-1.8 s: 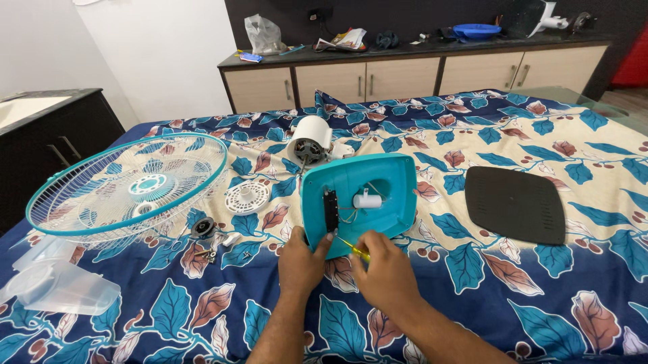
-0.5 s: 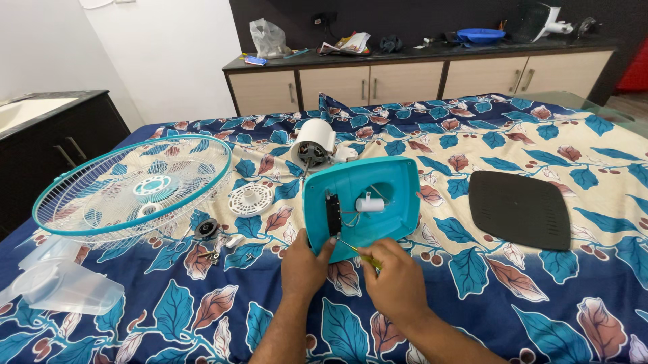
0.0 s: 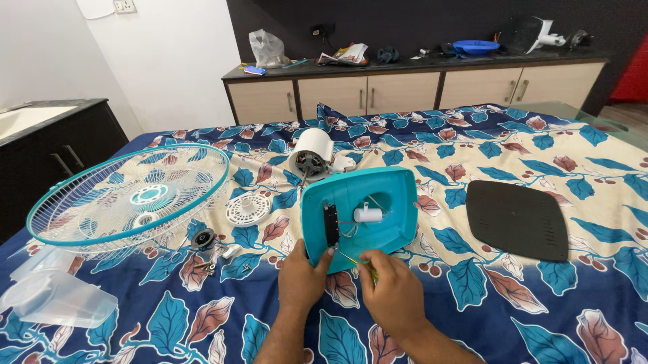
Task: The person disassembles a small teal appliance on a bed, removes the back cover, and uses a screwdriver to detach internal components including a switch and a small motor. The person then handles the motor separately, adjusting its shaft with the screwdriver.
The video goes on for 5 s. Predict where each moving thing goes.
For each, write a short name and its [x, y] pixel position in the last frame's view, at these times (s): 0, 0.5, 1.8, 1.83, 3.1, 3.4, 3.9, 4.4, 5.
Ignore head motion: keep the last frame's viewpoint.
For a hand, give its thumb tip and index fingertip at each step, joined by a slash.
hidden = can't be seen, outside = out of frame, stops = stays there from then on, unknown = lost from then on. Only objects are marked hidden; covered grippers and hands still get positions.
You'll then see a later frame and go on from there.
yellow-handled screwdriver: [364, 266] [365, 262] [416, 233] [416, 233] [412, 233] [413, 234] [413, 233] [385, 260] [386, 258]
left hand: [332, 249]/[315, 251] [330, 249]/[312, 244] [328, 247]/[322, 249] [328, 247]/[322, 250] [324, 243]/[315, 251] [330, 248]/[317, 247] [329, 248]/[321, 255] [292, 243]/[288, 242] [206, 280]/[202, 277]
right hand: [359, 266]/[365, 258] [365, 269]/[368, 257] [404, 239]/[415, 238] [404, 239]/[415, 238] [400, 239]/[411, 239] [401, 240]/[411, 241] [403, 239]/[412, 238] [380, 263]/[380, 247] [380, 262]/[385, 253]

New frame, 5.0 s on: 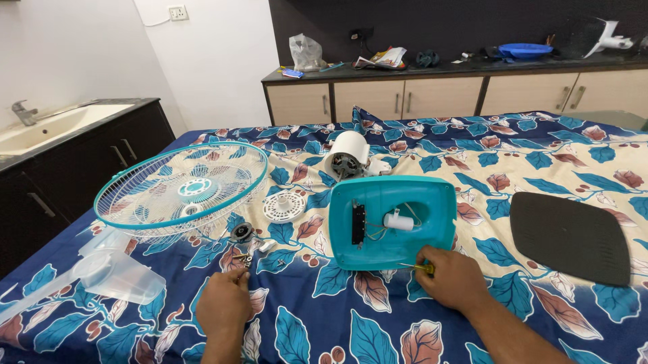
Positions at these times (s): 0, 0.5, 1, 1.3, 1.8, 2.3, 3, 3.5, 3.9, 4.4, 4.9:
yellow-handled screwdriver: [423, 268] [424, 268] [424, 270] [423, 270] [377, 292] [336, 308] [347, 296] [408, 261] [412, 254] [413, 255] [417, 260]
left hand: [246, 275]/[242, 272] [243, 273]/[239, 269] [196, 269]/[203, 253] [199, 266]/[199, 266] [196, 267]/[193, 269] [230, 263]/[229, 258] [233, 266]/[230, 266] [243, 267]/[236, 270] [273, 259]/[257, 246] [389, 256]/[356, 228] [378, 260]/[349, 233]
right hand: [417, 271]/[422, 263] [418, 272]/[423, 263] [417, 272]/[422, 264] [417, 273]/[422, 265] [369, 295]/[370, 280] [332, 318]/[332, 305] [339, 307]/[340, 292] [406, 277]/[402, 261] [407, 264]/[406, 251] [413, 261]/[400, 262] [420, 245]/[409, 259]

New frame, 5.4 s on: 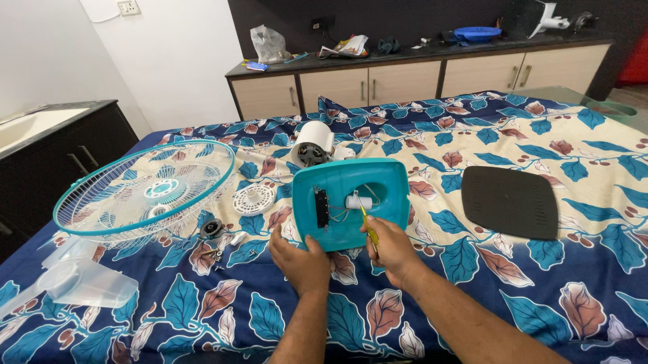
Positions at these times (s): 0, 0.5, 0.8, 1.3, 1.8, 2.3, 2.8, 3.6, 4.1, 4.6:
yellow-handled screwdriver: [370, 231] [380, 217] [376, 208] [380, 206] [387, 197] [383, 195] [383, 198] [381, 204] [373, 222] [385, 223]
white cylindrical capacitor: [358, 202] [358, 202] [358, 202] [358, 202] [358, 202] [358, 202] [358, 202] [375, 218] [370, 232] hidden
left hand: [306, 235]/[274, 224] [312, 240]/[300, 221] [313, 241]/[302, 223] [314, 241]/[301, 220] [314, 240]/[301, 220] [313, 241]/[302, 220] [313, 240]/[302, 217] [314, 240]/[301, 218] [315, 239]/[303, 218] [397, 299]/[397, 281]
right hand: [372, 218]/[363, 231] [381, 205]/[369, 217] [371, 206]/[374, 218] [370, 205]/[385, 201] [376, 199]/[386, 198] [374, 193]/[380, 182] [375, 198]/[381, 185] [384, 203]/[383, 203] [364, 238]/[376, 222] [374, 230]/[382, 224]

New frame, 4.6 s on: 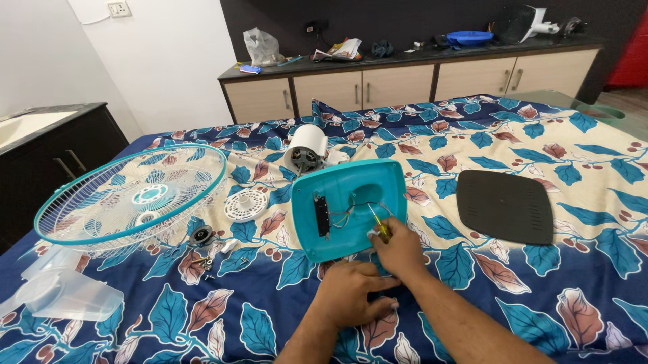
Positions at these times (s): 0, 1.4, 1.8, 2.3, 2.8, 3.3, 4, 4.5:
yellow-handled screwdriver: [382, 227] [374, 230] [372, 230] [374, 231] [371, 233] stops
left hand: [394, 307]/[395, 288] [282, 256]/[282, 254] [196, 269]/[193, 268] [195, 267]/[189, 259] [341, 255]/[324, 222] [339, 241]/[321, 225] [319, 222]/[316, 222] [337, 220]/[312, 215]

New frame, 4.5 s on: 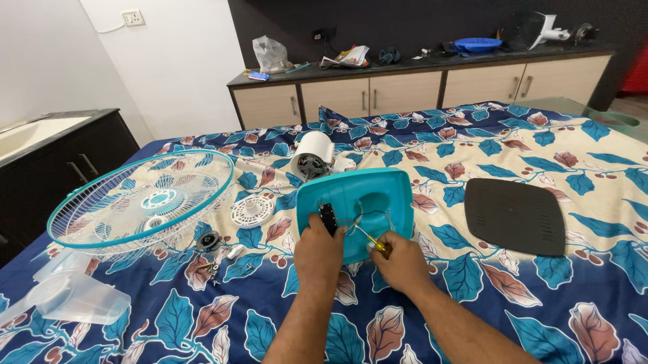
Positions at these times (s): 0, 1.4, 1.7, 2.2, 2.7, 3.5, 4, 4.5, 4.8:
yellow-handled screwdriver: [378, 245] [362, 257] [354, 262] [291, 235] [283, 255] [285, 249] stops
black push-button switch block: [329, 219] [326, 226] [326, 226] [326, 226] [326, 226] [332, 219] [392, 243] [416, 239] [371, 259]
left hand: [343, 229]/[318, 223] [302, 247]/[279, 241] [362, 270]/[344, 261] [286, 242]/[280, 241] [274, 262]/[268, 259] [308, 259]/[295, 241] [309, 258]/[300, 249] [307, 256]/[303, 260] [307, 258]/[302, 263]
right hand: [368, 247]/[379, 249] [364, 263]/[369, 248] [354, 269]/[352, 255] [360, 256]/[376, 227] [359, 252]/[368, 237] [326, 227]/[332, 216] [399, 247]/[390, 229] [428, 235]/[425, 216] [414, 237]/[402, 225]

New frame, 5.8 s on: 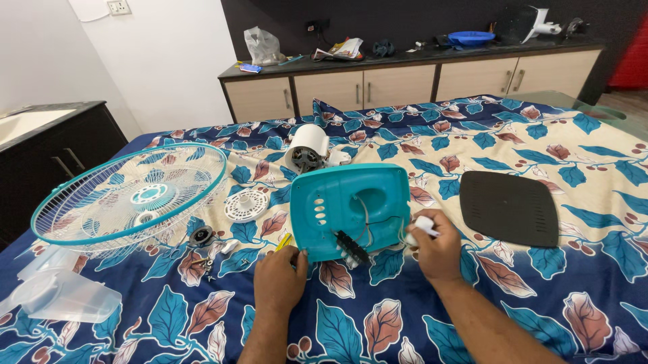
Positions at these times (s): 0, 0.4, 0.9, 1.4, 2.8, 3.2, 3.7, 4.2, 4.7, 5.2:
white cylindrical capacitor: [419, 231] [459, 221] [445, 229] stops
left hand: [305, 251]/[299, 257] [305, 251]/[299, 257] [305, 251]/[299, 257] [304, 251]/[298, 258] [305, 250]/[299, 250] [347, 255]/[329, 242] [346, 262]/[341, 244] [361, 257]/[346, 239] [350, 252]/[345, 241] [363, 263]/[342, 237]
right hand: [413, 228]/[418, 216] [447, 212]/[462, 212] [363, 263]/[377, 250] [379, 247]/[387, 241] [370, 262]/[376, 253] [371, 267]/[376, 250] [378, 247]/[373, 235] [364, 246]/[365, 252] [366, 246]/[366, 233] [354, 254]/[353, 235]

